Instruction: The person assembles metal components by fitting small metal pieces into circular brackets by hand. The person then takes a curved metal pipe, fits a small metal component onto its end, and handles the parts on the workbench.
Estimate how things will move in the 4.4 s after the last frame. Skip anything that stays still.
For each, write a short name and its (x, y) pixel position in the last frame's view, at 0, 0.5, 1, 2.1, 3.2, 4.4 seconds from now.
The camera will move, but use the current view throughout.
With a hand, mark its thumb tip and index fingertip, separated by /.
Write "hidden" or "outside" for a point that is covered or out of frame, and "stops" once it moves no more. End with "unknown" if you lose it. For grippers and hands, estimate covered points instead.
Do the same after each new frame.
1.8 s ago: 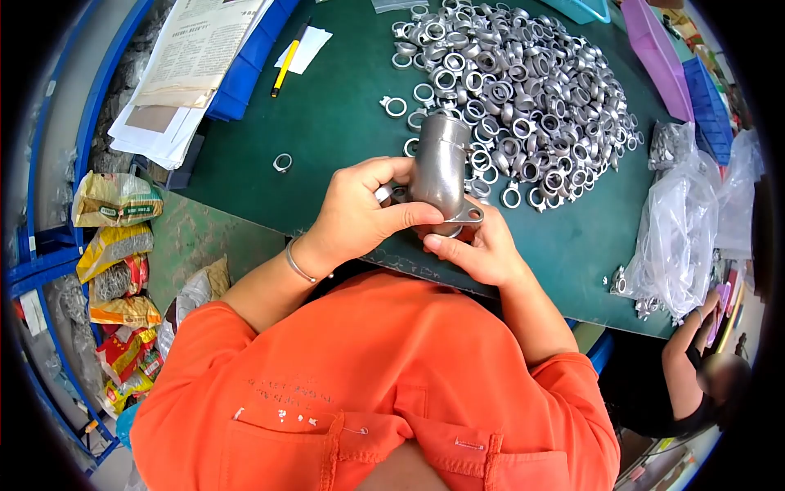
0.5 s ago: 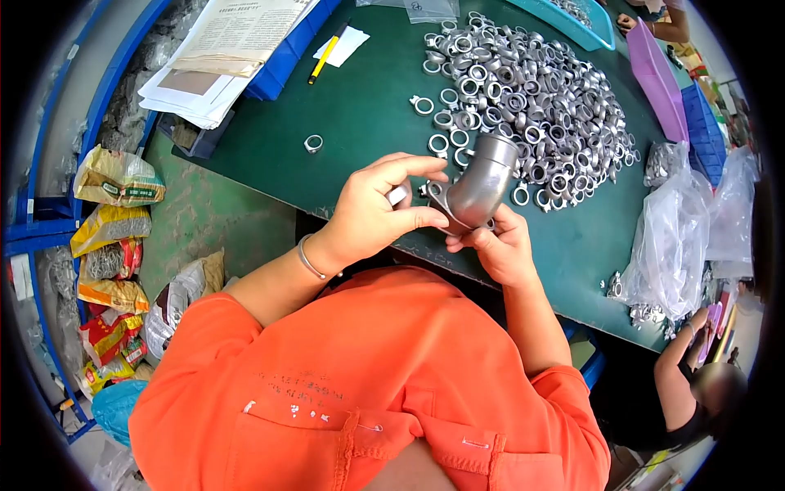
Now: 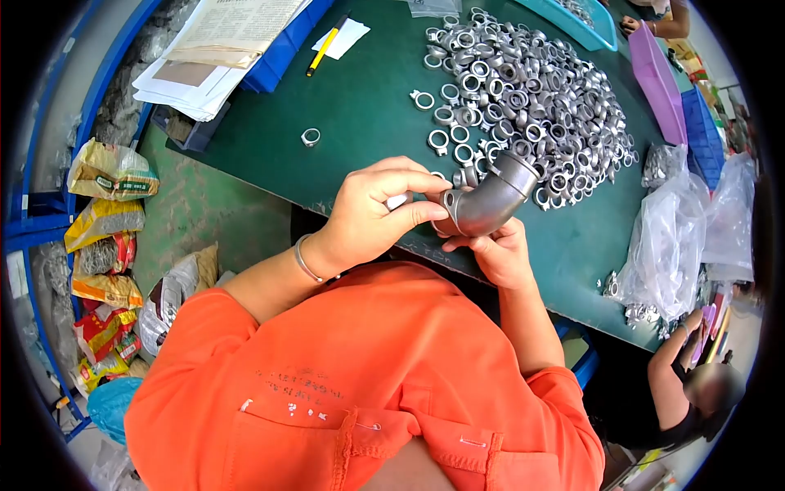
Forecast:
curved metal pipe with flange: (488, 203) (495, 210) (480, 193) (526, 156) (553, 215) (560, 156)
small metal ring bracket: (397, 200) (400, 203) (400, 193) hidden hidden (464, 155)
left hand: (438, 212)/(445, 188) (438, 213)/(448, 190) (437, 199)/(442, 180) (509, 213)/(528, 177) (525, 195)/(539, 186) (514, 205)/(531, 120)
right hand: (472, 238)/(460, 207) (465, 232)/(474, 183) (463, 238)/(477, 195) (517, 191)/(548, 153) (574, 209)/(594, 207) (591, 202)/(615, 207)

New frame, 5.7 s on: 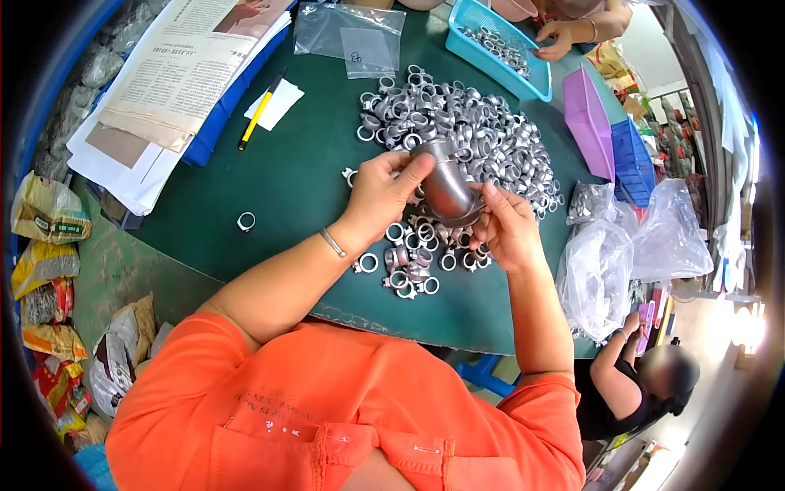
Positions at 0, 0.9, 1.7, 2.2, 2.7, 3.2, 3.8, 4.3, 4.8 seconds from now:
curved metal pipe with flange: (446, 187) (606, 38) (606, 38) (606, 38) (606, 38) (606, 38) (563, 105) (566, 112) (568, 113)
left hand: (437, 160)/(431, 175) (431, 186)/(429, 184) (414, 273)/(435, 265) (408, 297)/(409, 282) (358, 282)/(365, 279) (359, 281)/(363, 273) stops
right hand: (491, 183)/(464, 189) (567, 72)/(553, 72) (421, 284)/(425, 270) (413, 287)/(413, 277) (474, 237)/(478, 226) (544, 124)/(540, 126) (538, 107)/(536, 104) (535, 115)/(548, 106) (538, 118)/(544, 109)

